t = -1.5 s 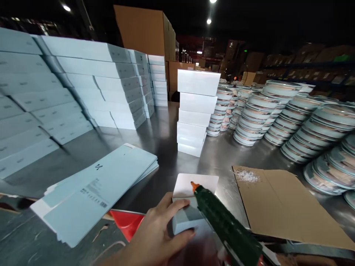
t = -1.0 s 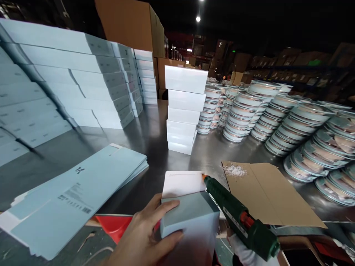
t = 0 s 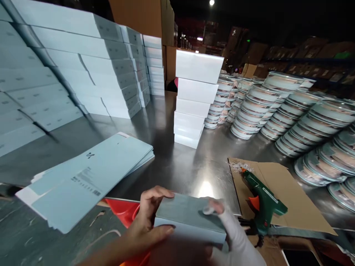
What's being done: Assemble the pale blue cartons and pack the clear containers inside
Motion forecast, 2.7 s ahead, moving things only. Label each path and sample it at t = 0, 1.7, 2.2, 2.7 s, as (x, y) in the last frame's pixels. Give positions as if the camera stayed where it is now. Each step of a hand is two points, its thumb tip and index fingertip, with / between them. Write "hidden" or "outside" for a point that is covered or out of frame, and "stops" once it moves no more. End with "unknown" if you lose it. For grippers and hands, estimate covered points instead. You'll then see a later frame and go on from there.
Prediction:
pale blue carton: (190, 229) hidden hidden (186, 180)
clear round container with pale blue rim: (282, 81) (282, 83) (327, 56) (243, 140)
right hand: (207, 241)/(210, 201) (285, 83)/(288, 82) (348, 42)/(349, 50) (249, 89)/(247, 107)

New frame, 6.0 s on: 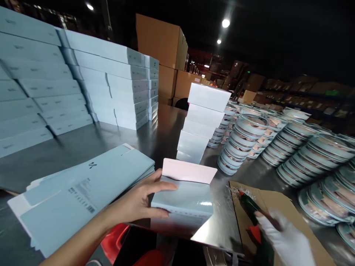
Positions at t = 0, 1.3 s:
green hot glue gun: (256, 220) (269, 231)
pale blue carton: (183, 203) (299, 44)
left hand: (167, 216)/(177, 190) (154, 171)/(156, 166)
right hand: (251, 215)/(255, 208) (248, 114)/(292, 76)

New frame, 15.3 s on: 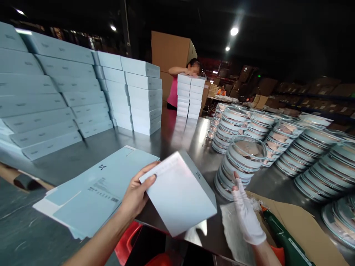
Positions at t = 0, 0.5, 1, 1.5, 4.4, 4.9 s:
green hot glue gun: (284, 238) (284, 238) (284, 238) (284, 238) hidden outside
pale blue carton: (179, 192) (181, 163) (180, 159) (183, 158) stops
pale blue carton: (100, 188) (100, 188) (100, 188) (95, 184) (197, 242) (194, 252)
left hand: (156, 174)/(157, 167) (170, 177)/(163, 156) (171, 180)/(165, 176) (109, 154)/(91, 156) outside/(200, 235) (179, 262)/(188, 231)
right hand: (232, 187)/(233, 171) (198, 169)/(199, 171) (183, 167)/(185, 161) (192, 170)/(195, 159) unknown

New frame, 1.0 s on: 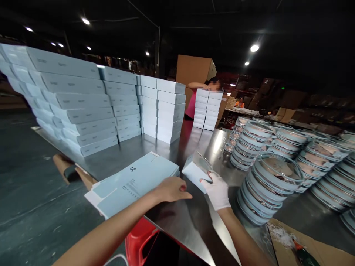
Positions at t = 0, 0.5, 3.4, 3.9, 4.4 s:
green hot glue gun: (306, 258) (306, 258) hidden outside outside
pale blue carton: (133, 183) (131, 186) outside outside outside
left hand: (190, 192)/(184, 187) (141, 160)/(129, 160) outside/(223, 259) outside/(210, 250) outside/(203, 258)
right hand: (201, 180)/(204, 173) (213, 184)/(216, 174) unknown

